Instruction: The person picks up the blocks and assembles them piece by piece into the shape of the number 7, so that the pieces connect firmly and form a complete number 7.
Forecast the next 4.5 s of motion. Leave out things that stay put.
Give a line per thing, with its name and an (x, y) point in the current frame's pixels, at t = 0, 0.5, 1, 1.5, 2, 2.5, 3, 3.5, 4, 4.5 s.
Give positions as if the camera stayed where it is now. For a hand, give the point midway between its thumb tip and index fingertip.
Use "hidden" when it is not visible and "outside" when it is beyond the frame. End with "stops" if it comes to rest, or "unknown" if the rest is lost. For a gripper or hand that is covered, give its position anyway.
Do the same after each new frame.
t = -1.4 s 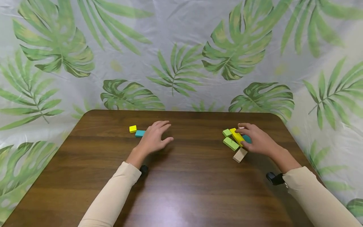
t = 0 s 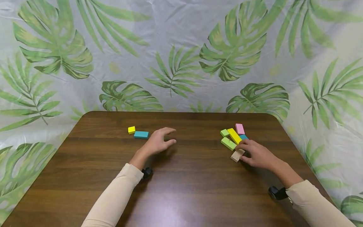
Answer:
left hand: (179, 135) (194, 138) (225, 145) (230, 146) (229, 145) (228, 145) (228, 145) (228, 147) (226, 148) (224, 148)

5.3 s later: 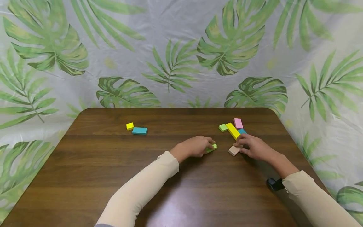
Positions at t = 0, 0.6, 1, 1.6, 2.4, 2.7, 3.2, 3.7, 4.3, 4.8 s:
long lime green block: (211, 148) (199, 154) (194, 156) (188, 157) (167, 167) (161, 169) (165, 172) (173, 171) (185, 171) (184, 171)
left hand: (212, 149) (200, 155) (195, 157) (190, 158) (169, 168) (164, 171) (168, 173) (177, 172) (188, 173) (188, 173)

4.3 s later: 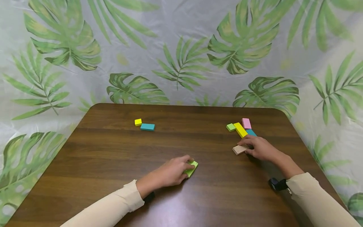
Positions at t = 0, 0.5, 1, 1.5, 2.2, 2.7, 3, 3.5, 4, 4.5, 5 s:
plain wooden block: (240, 149) (240, 149) (239, 149) (236, 148) (233, 146) (225, 144) (221, 144) (216, 145) (210, 147) (206, 149) (200, 153)
right hand: (243, 148) (243, 148) (242, 148) (239, 146) (235, 145) (229, 142) (223, 142) (219, 142) (213, 145) (209, 147) (203, 150)

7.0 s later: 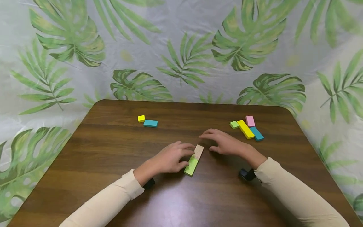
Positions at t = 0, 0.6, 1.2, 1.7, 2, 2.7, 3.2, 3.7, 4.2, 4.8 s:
teal block: (256, 134) (256, 134) (256, 134) (256, 134) (256, 134) (257, 134) (261, 143) (259, 147) (257, 148) (254, 147)
right hand: (206, 144) (227, 145) (231, 143) (243, 123) (250, 116) (257, 133) (265, 142) (263, 149) (257, 149) (255, 148)

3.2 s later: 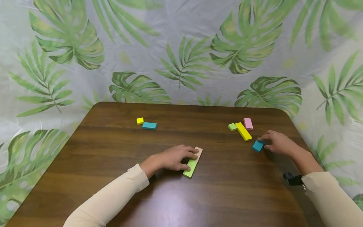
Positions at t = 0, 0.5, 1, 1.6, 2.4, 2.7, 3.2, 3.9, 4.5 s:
teal block: (259, 145) (257, 148) (254, 149) (252, 149) (235, 146) (228, 146) (220, 141) (210, 139) (202, 143)
right hand: (262, 143) (261, 150) (255, 150) (253, 150) (236, 146) (230, 145) (221, 141) (211, 137) (203, 141)

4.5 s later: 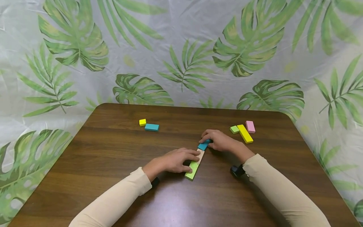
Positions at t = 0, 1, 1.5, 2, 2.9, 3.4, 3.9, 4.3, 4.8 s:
right hand: (205, 143) (203, 143) (202, 143) (203, 143) (203, 141) (230, 128) (244, 124) (249, 124) (249, 126)

